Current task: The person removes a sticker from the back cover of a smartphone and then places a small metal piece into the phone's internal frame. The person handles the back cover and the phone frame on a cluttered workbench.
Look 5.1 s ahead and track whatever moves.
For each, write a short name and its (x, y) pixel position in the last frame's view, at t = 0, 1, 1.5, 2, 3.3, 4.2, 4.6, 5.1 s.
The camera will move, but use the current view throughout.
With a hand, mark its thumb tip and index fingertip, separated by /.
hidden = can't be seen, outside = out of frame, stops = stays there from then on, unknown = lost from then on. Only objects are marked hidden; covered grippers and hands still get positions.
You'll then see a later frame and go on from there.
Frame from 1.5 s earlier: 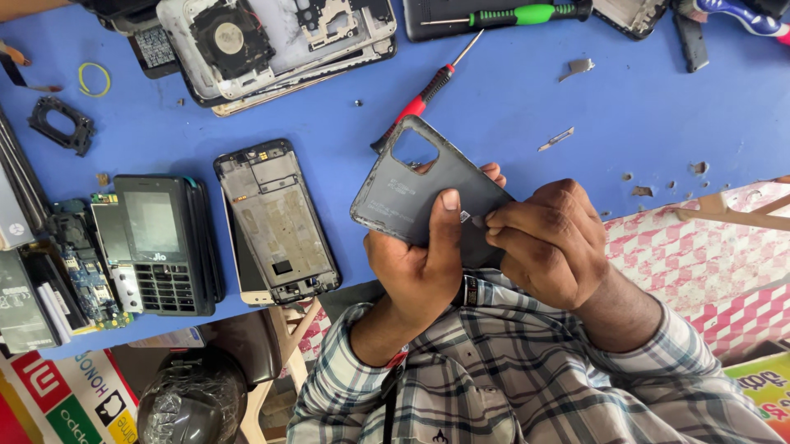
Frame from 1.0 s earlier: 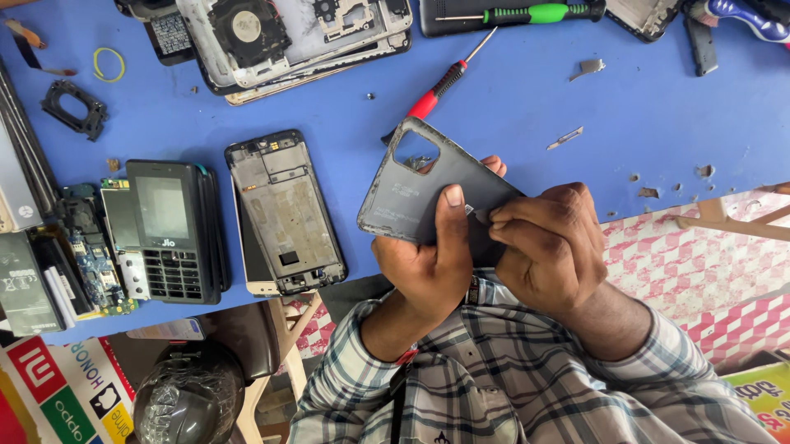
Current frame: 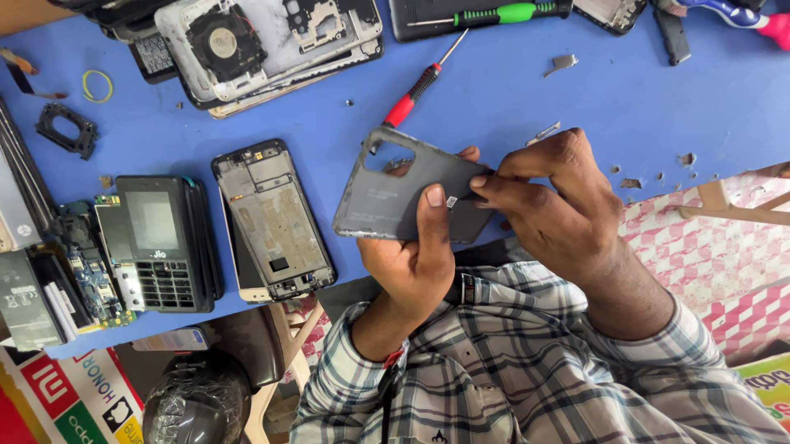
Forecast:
dark grey phone back cover: (422, 192) (437, 222) (425, 215) (471, 255) (494, 191) (497, 184) (497, 188) (493, 200)
left hand: (435, 188)/(440, 162) (467, 205)/(470, 187) (462, 195)/(466, 166) (508, 232)/(508, 180) (471, 195)/(482, 194) (466, 185)/(472, 197) (465, 187)/(472, 199) (470, 199)/(471, 191)
right hand: (475, 193)/(483, 182) (501, 193)/(500, 198) (527, 212)/(539, 196) (507, 209)/(520, 203) (480, 180)/(496, 181) (483, 169)/(499, 173) (488, 168)/(510, 178) (483, 182)/(515, 179)

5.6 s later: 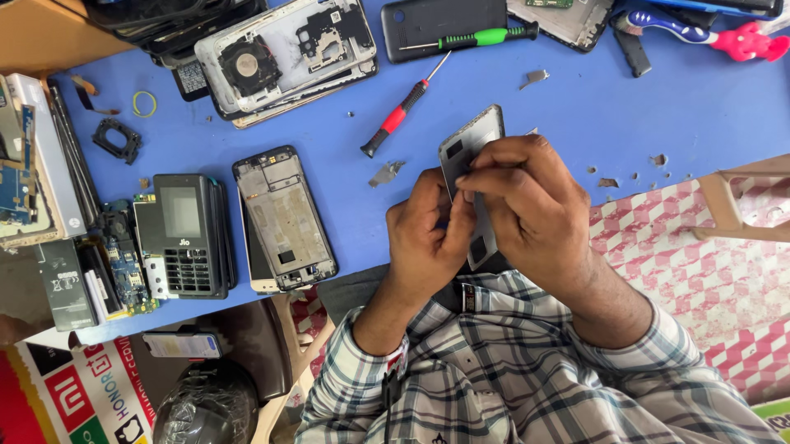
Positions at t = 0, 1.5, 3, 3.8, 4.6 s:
dark grey rectangular sticker: hidden (490, 155) (495, 162) (502, 162) (517, 166)
left hand: (469, 190)/(464, 184) (459, 178)/(462, 187) (453, 171)/(456, 180) stops
right hand: (485, 176)/(470, 175) (485, 156)/(515, 144) (505, 153)/(530, 148) (521, 155)/(547, 147) (539, 160)/(566, 149)

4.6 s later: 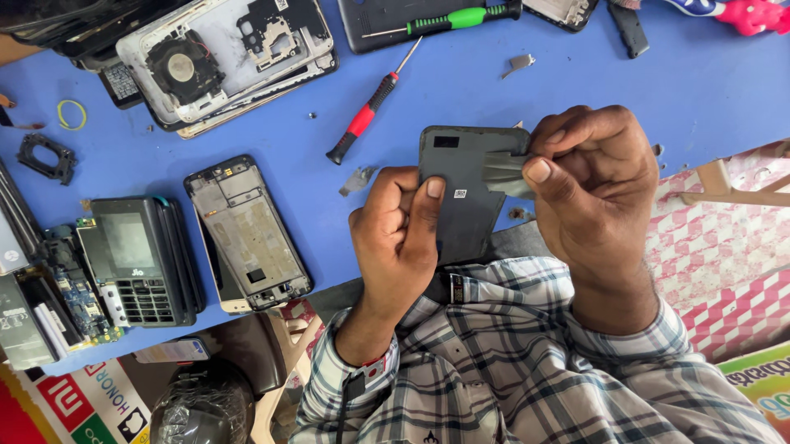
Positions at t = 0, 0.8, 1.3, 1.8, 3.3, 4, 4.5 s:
dark grey phone back cover: (467, 194) (461, 187) (460, 179) (460, 184) (472, 220) (471, 207) (469, 204)
dark grey rectangular sticker: (507, 173) (443, 171) (451, 158) (452, 165) (484, 190) (487, 184) (504, 177)
left hand: (435, 181)/(435, 187) (431, 182)/(427, 185) (441, 171)/(430, 177) (437, 181)/(427, 183) (451, 206)/(433, 218) (446, 195)/(440, 214) (441, 191)/(429, 218)
right hand: (532, 166)/(563, 153) (661, 172)/(673, 153) (763, 166)/(735, 157) outside (461, 207)/(482, 197) (483, 198)/(511, 198) (522, 177)/(537, 182)

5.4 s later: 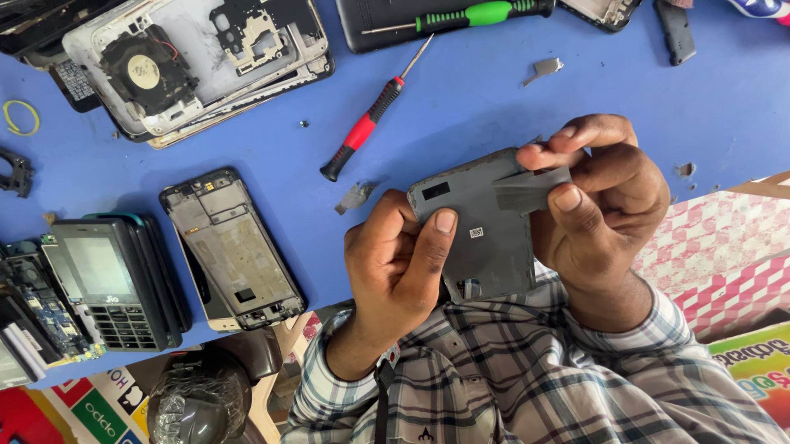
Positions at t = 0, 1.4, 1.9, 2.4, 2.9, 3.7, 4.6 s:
dark grey phone back cover: (479, 229) (476, 228) (479, 224) (482, 230) (457, 225) (380, 220) (387, 262)
dark grey rectangular sticker: (531, 191) (551, 184) (555, 173) (558, 173) (630, 127) hidden (628, 80)
left hand: (444, 213)/(429, 241) (441, 215)/(426, 243) (445, 213)/(430, 242) (444, 217)/(428, 245) (421, 215)/(409, 232) (401, 229)/(306, 191) (440, 290)/(305, 250)
right hand: (562, 187)/(569, 194) (593, 171)/(591, 185) (598, 166)/(590, 180) (608, 165)/(595, 175) (682, 137)/(664, 139) (433, 122)/(433, 120) (682, 93)/(662, 76)

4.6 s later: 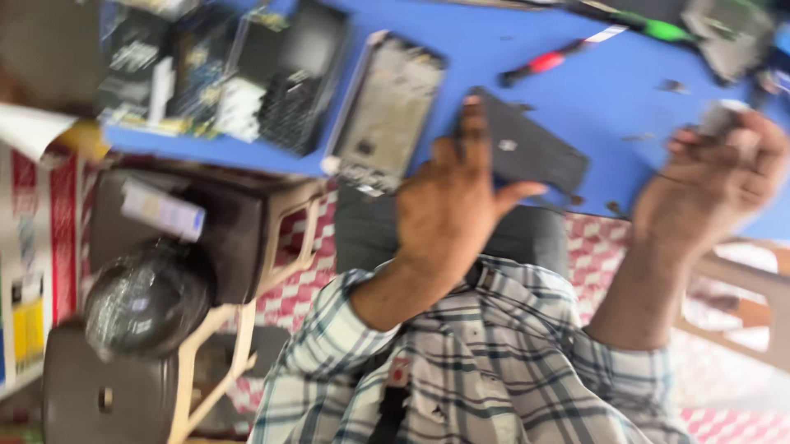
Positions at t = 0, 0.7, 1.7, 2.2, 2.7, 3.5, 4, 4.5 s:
dark grey phone back cover: (525, 146) (556, 139) (467, 230) (438, 213) (434, 213) (433, 194) (446, 153) (455, 146)
dark grey rectangular sticker: (722, 120) (718, 130) hidden hidden (567, 102) (591, 91) (598, 155) (603, 215)
torn grey sticker scrap: (522, 106) (522, 106) (522, 106) (522, 106) (522, 106) (522, 106) (530, 123) (586, 205)
left hand: (546, 192)/(466, 106) (524, 208)/(486, 131) (386, 276)/(398, 268) (368, 267)/(372, 257) (373, 266)/(367, 254) (383, 256)/(388, 248) (432, 230)/(434, 214) (461, 238)/(443, 209)
right hand: (758, 137)/(745, 125) (738, 143)/(746, 139) (549, 139)/(559, 105) (552, 139)/(542, 116) (574, 113)/(579, 98) (562, 130)/(582, 110) (548, 131)/(557, 128) (609, 225)/(620, 214)

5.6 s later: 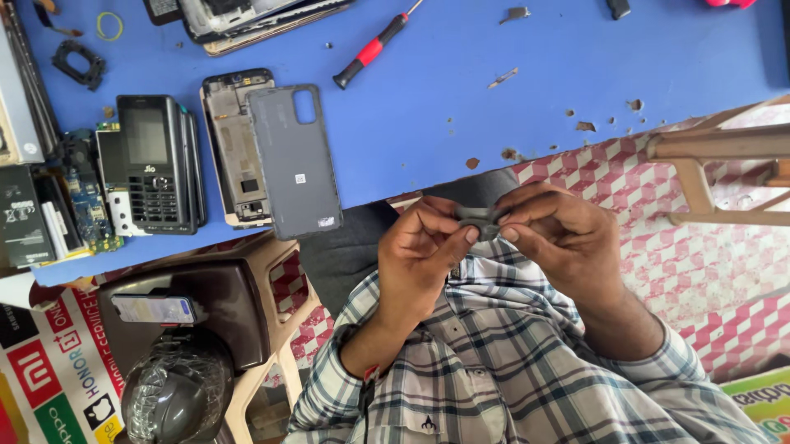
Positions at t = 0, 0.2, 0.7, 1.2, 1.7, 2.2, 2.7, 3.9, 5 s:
dark grey rectangular sticker: (479, 222) (479, 217) (475, 217) (476, 235) (484, 227) (439, 193) (446, 182) (444, 202) (426, 206)
small grey metallic piece: (516, 14) (516, 14) (516, 14) (516, 14) (516, 14) (516, 14) (533, 41) hidden hidden
left hand: (472, 233)/(459, 232) (471, 231)/(451, 205) (473, 223)/(467, 213) (473, 240)/(470, 228) (465, 227)/(463, 215) (414, 197)/(427, 186) (423, 190)/(433, 167) (429, 210)/(430, 214) (439, 230)/(425, 199)
right hand: (510, 231)/(512, 222) (508, 225)/(515, 214) (506, 213)/(519, 193) (488, 236)/(493, 226) (503, 223)/(503, 213) (517, 34)/(521, 1) (547, 47)/(541, 48) (455, 206)/(458, 209) (461, 217)/(444, 214)

